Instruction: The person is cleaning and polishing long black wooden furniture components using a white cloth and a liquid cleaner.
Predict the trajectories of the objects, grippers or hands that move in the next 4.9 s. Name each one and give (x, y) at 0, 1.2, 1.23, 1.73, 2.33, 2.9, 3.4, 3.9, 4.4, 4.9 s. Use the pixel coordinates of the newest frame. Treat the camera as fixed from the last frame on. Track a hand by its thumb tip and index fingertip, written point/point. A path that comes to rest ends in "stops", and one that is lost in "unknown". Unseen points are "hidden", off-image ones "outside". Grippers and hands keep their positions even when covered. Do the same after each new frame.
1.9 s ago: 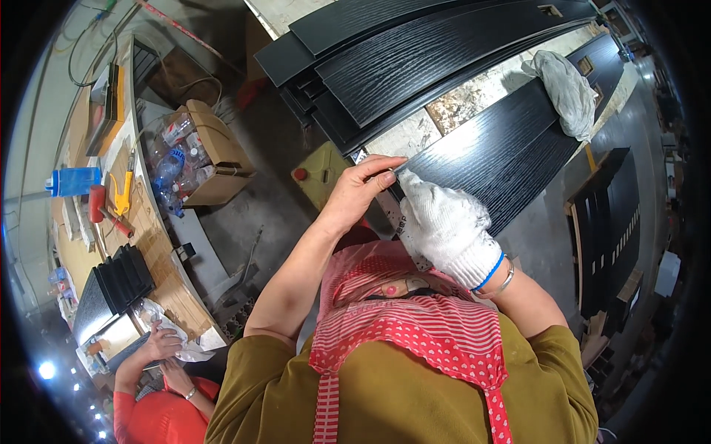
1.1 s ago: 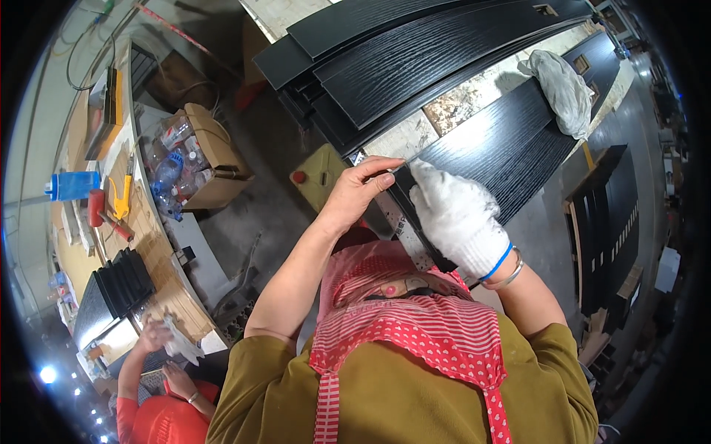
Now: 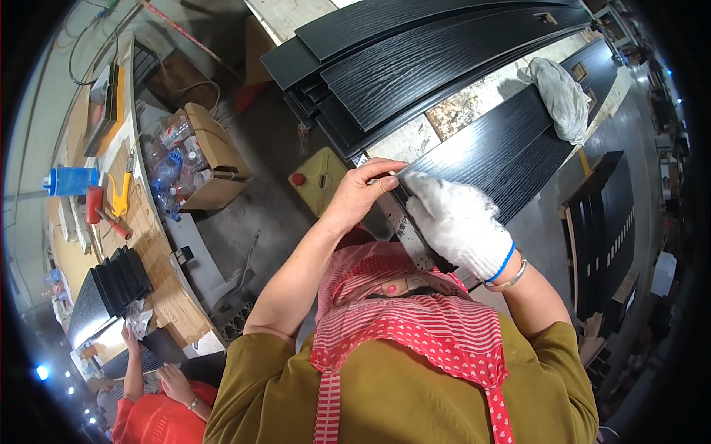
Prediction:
white cloth rag: (559, 99) (559, 99) (559, 99) (559, 99) (559, 99) (559, 99) (559, 99) (561, 106) (585, 94) (479, 129)
small flat metal scraper blade: (401, 175) (422, 164) (424, 161) (421, 183) (565, 210) (629, 167) (624, 132) (608, 106) (655, 118) hidden
left hand: (398, 182)/(405, 168) (398, 182)/(405, 167) (397, 182)/(404, 168) (362, 160)/(368, 164) (298, 224)/(308, 238) (486, 143)/(483, 143) (538, 109)/(536, 84) (528, 86)/(521, 72) (578, 102)/(570, 77) (524, 152)/(527, 132)
right hand: (415, 205)/(418, 186) (426, 193)/(429, 177) (430, 187)/(434, 172) (430, 196)/(421, 187) (494, 211)/(482, 193) (606, 170)/(599, 169) (613, 131)/(611, 128) (613, 101)/(610, 99) (563, 61)/(550, 45) (465, 131)/(449, 121)

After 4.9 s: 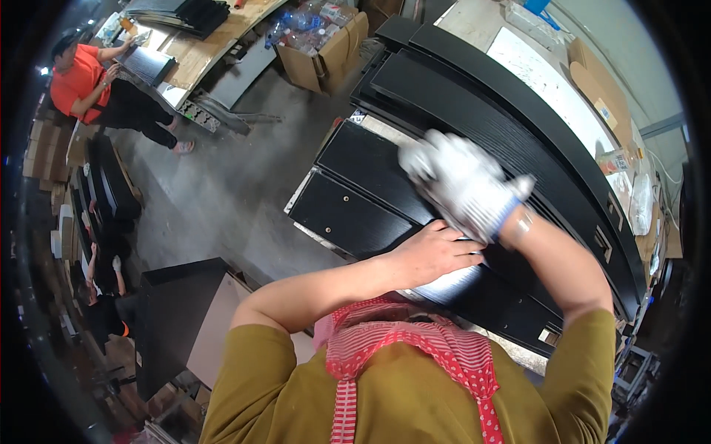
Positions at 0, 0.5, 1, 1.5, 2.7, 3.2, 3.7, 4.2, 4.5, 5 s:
white cloth rag: (435, 178) (368, 139) (397, 166) (430, 142) (366, 118) (371, 124) (360, 111) (383, 126) (519, 222) (380, 132)
left hand: (454, 263)/(476, 256) (467, 270)/(484, 261) (464, 268)/(483, 259) (448, 266)/(467, 252) (366, 195)/(355, 149) (365, 196)/(352, 154) (363, 195)/(349, 153) (362, 193)/(350, 152) (358, 162)/(340, 123) (357, 158)/(333, 125)
right hand: (429, 175)/(428, 155) (368, 127)/(368, 132) (384, 141)/(379, 145) (432, 115)/(435, 105) (365, 134)/(363, 118) (369, 130)/(367, 122) (356, 116)/(358, 120) (384, 134)/(382, 129) (504, 221)/(509, 197) (375, 140)/(368, 127)

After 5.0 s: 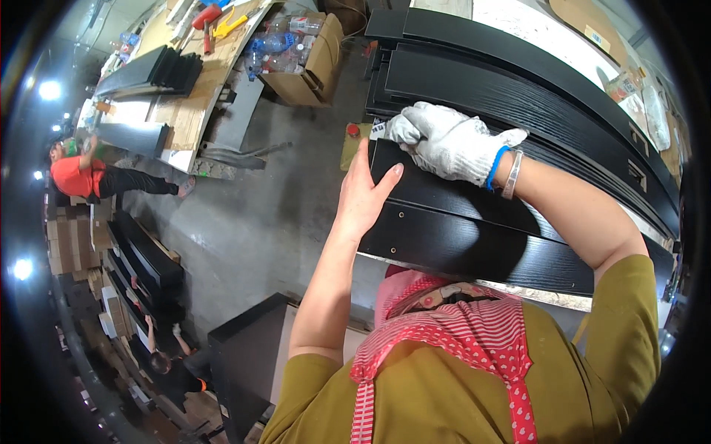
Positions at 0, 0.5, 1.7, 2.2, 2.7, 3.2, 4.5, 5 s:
white cloth rag: (413, 138) (374, 120) (581, 236) (612, 268) (625, 250) (614, 248) (636, 258) (632, 248)
plastic cleaner bottle with orange cap: (623, 84) (623, 84) (623, 84) (623, 84) (623, 84) (639, 75) (656, 203) (641, 76)
left hand: (395, 168)/(359, 140) (397, 168)/(369, 139) (609, 207)/(606, 203) (661, 219)/(654, 217) (617, 73)/(594, 36) (634, 83)/(630, 61) (628, 186)/(651, 182) (622, 69)/(617, 54)
right hand: (409, 146)/(397, 135) (374, 138)/(364, 130) (614, 243)/(619, 225) (627, 266)/(616, 248) (630, 243)/(626, 231) (620, 240)/(613, 229) (651, 240)/(644, 219) (640, 245)/(634, 233)

